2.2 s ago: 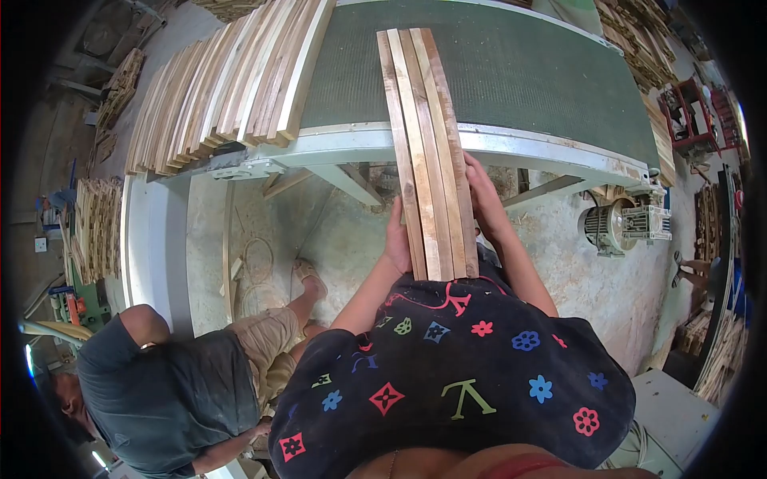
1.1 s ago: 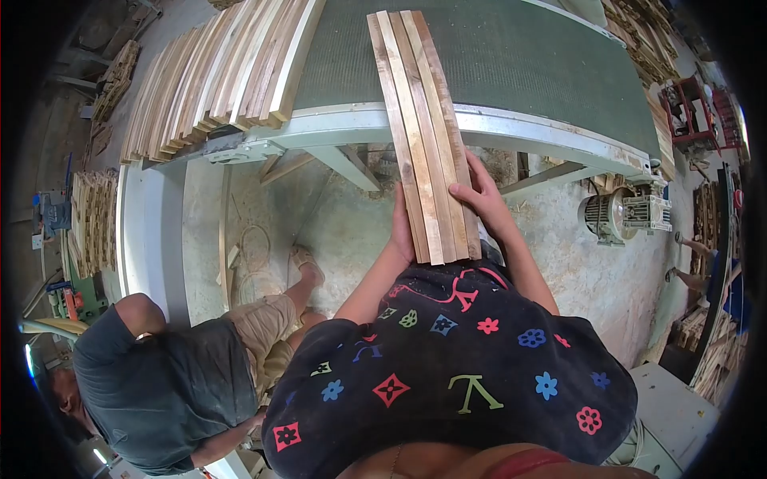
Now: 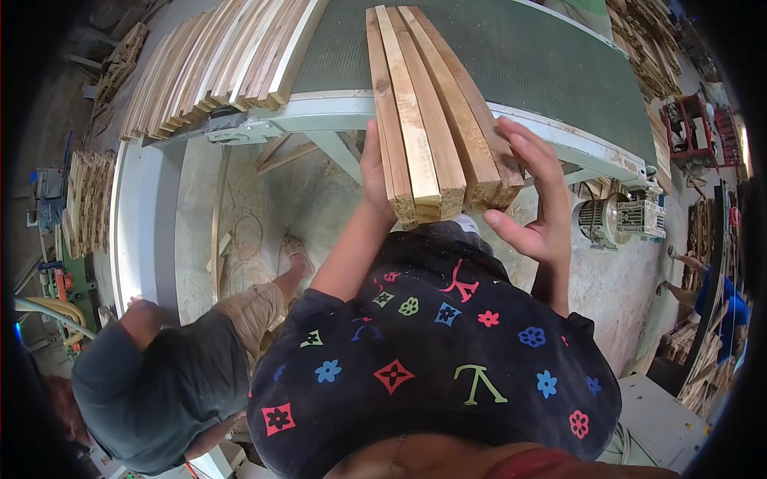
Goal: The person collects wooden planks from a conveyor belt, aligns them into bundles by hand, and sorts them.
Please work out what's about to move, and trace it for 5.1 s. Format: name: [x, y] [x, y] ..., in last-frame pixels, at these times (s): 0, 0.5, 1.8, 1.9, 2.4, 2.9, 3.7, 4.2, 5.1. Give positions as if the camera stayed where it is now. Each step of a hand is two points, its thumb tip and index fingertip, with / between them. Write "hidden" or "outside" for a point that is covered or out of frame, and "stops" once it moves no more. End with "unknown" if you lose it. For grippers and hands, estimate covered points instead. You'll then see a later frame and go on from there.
bundle of wooden planks: [434, 114] [419, 121] [436, 134] [434, 134] [415, 114] [325, 34] [299, 31] stops
left hand: [353, 122]/[414, 94] [384, 162]/[435, 149] [403, 168]/[442, 164] [404, 167]/[444, 165] [389, 156]/[432, 153] [335, 255]/[348, 251] [384, 164]/[383, 168] [519, 399]/[625, 338] [586, 399]/[636, 392]
right hand: [483, 213]/[510, 134] [459, 152]/[453, 123] [455, 103]/[461, 95] [454, 103]/[459, 97] [392, 124]/[429, 70] [307, 17]/outside [501, 204]/[502, 195] [479, 199]/[480, 188] [478, 193]/[477, 184]

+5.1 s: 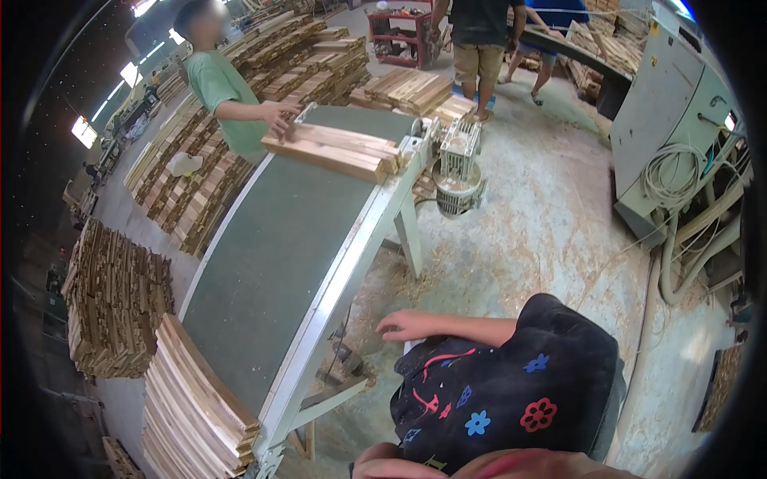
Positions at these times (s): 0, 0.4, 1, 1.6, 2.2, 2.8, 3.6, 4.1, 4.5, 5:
bundle of wooden planks: [332, 151] [332, 151] [332, 151] [332, 151] [316, 152] [313, 283] [321, 363] [325, 369] [321, 380] [298, 403]
left hand: outside outside outside [338, 402]/[340, 384] [411, 425]/[421, 422] [343, 353]/[375, 324] [336, 381]/[361, 350] [346, 381]/[368, 352] [345, 380]/[364, 353] [305, 392]/[318, 364]
right hand: [385, 339]/[379, 331] [388, 336]/[381, 329] [386, 306]/[381, 297] [374, 134]/[394, 133] [327, 177]/[337, 135] [372, 304]/[363, 243] [349, 348]/[342, 326] [345, 346]/[341, 328] [333, 346]/[324, 318] [315, 341]/[308, 328]

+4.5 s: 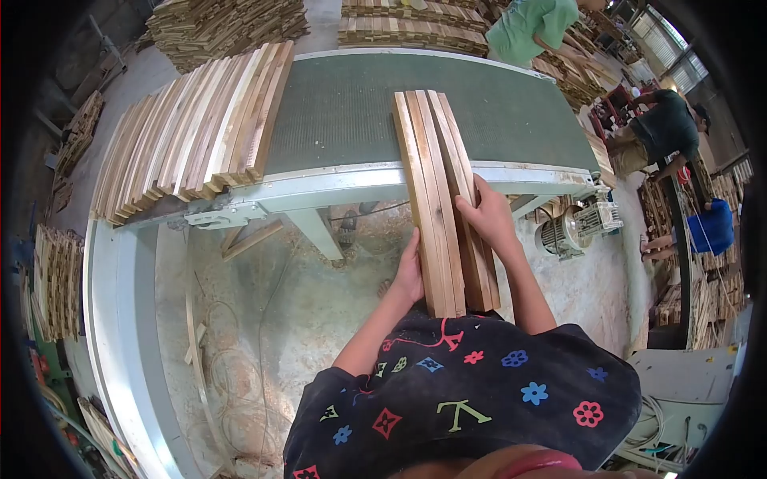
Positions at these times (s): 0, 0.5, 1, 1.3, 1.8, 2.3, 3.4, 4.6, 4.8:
bundle of wooden planks: [446, 201] [461, 185] [468, 188] [439, 190] [431, 186] [433, 185] [437, 177] [271, 70] [265, 67]
left hand: [413, 229]/[446, 231] [406, 195]/[443, 192] [396, 181]/[431, 172] [397, 217]/[423, 209] [394, 222]/[424, 218] [388, 224]/[424, 223] [415, 228]/[447, 225] [300, 310]/[302, 308] [218, 241]/[234, 231]
right hand: [458, 198]/[470, 178] [475, 177]/[465, 167] [482, 165]/[462, 155] [443, 199]/[448, 187] [442, 199]/[445, 185] [440, 193]/[441, 181] [418, 191]/[446, 149] [308, 93]/[263, 85] [307, 92]/[267, 83]

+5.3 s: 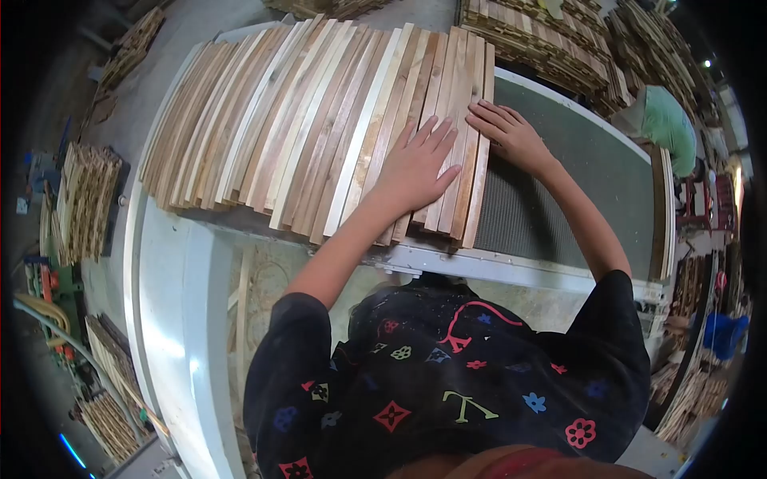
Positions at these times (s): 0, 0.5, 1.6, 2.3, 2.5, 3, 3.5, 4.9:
bundle of wooden planks: [455, 134] [452, 137] [449, 128] [453, 121] [443, 121] [438, 137] [411, 127] [411, 127]
bundle of striped wooden planks: [663, 213] [663, 213] [663, 213] [651, 205] [653, 206] [637, 227] stops
left hand: [458, 168]/[457, 131] [453, 161]/[446, 124] [462, 180]/[455, 133] [445, 164]/[441, 124] [443, 163]/[437, 124] [434, 161]/[418, 123] [452, 230]/[422, 188] [294, 336]/[252, 333]
right hand: [494, 143]/[470, 116] [493, 149]/[473, 114] [487, 125]/[485, 134] [654, 227]/[672, 228] [655, 229]/[668, 230] [627, 264]/[653, 257] [562, 136]/[564, 118] [510, 103]/[520, 104]

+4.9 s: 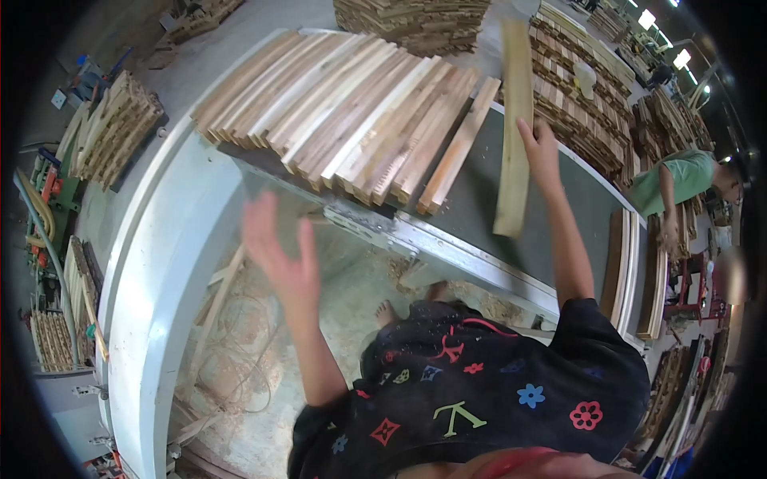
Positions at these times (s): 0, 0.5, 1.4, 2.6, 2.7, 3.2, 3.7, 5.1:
bundle of striped wooden planks: [622, 269] [622, 269] [612, 292] [578, 331] [578, 330] [582, 333] [582, 332] [595, 347]
single yellowish wooden plank: [516, 129] [467, 138] [462, 135] stops
left hand: [304, 226]/[272, 203] [339, 378]/[339, 378] [545, 330]/[545, 338] [545, 347]/[555, 358] [543, 347]/[552, 358] [560, 361]/[552, 354] [569, 368]/[558, 355] [560, 342]/[570, 333]
right hand: [518, 121]/[527, 128] [466, 118]/[476, 132] [606, 303]/[632, 296] [583, 364]/[593, 341] [583, 364]/[593, 338] [585, 364]/[592, 336] [588, 356]/[589, 337] [597, 323]/[607, 312]

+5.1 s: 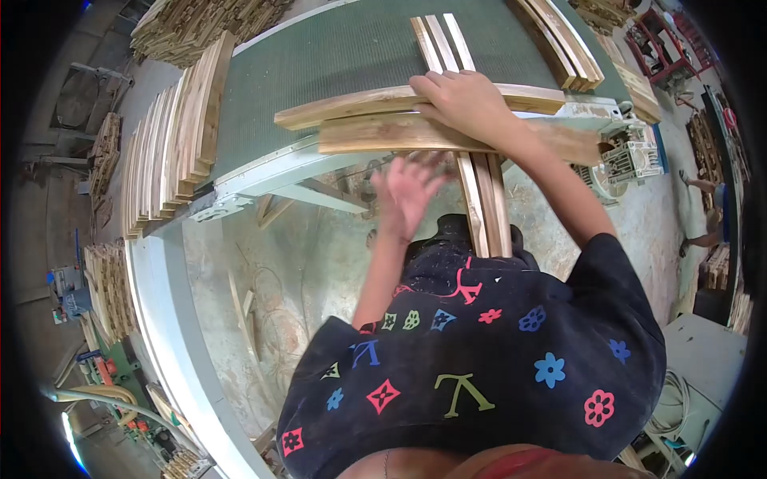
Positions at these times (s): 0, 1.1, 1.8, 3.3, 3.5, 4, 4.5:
bundle of striped wooden planks: [465, 134] [469, 124] [389, 91] [216, 113] stops
single brown wooden plank: [449, 134] [346, 207] [301, 269] [275, 117] [246, 72] [283, 96] [286, 100]
left hand: [370, 165]/[413, 144] [269, 174]/[284, 160] [218, 265]/[226, 248] [176, 161]/[181, 151] [184, 209]/[187, 199] [206, 253]/[210, 248] [293, 247]/[302, 246]
right hand: [422, 107]/[422, 85] [486, 123]/[488, 116] [392, 107]/[394, 48] [236, 117]/[245, 114] [244, 64]/[244, 59] [239, 74]/[214, 71] [223, 106]/[233, 93]

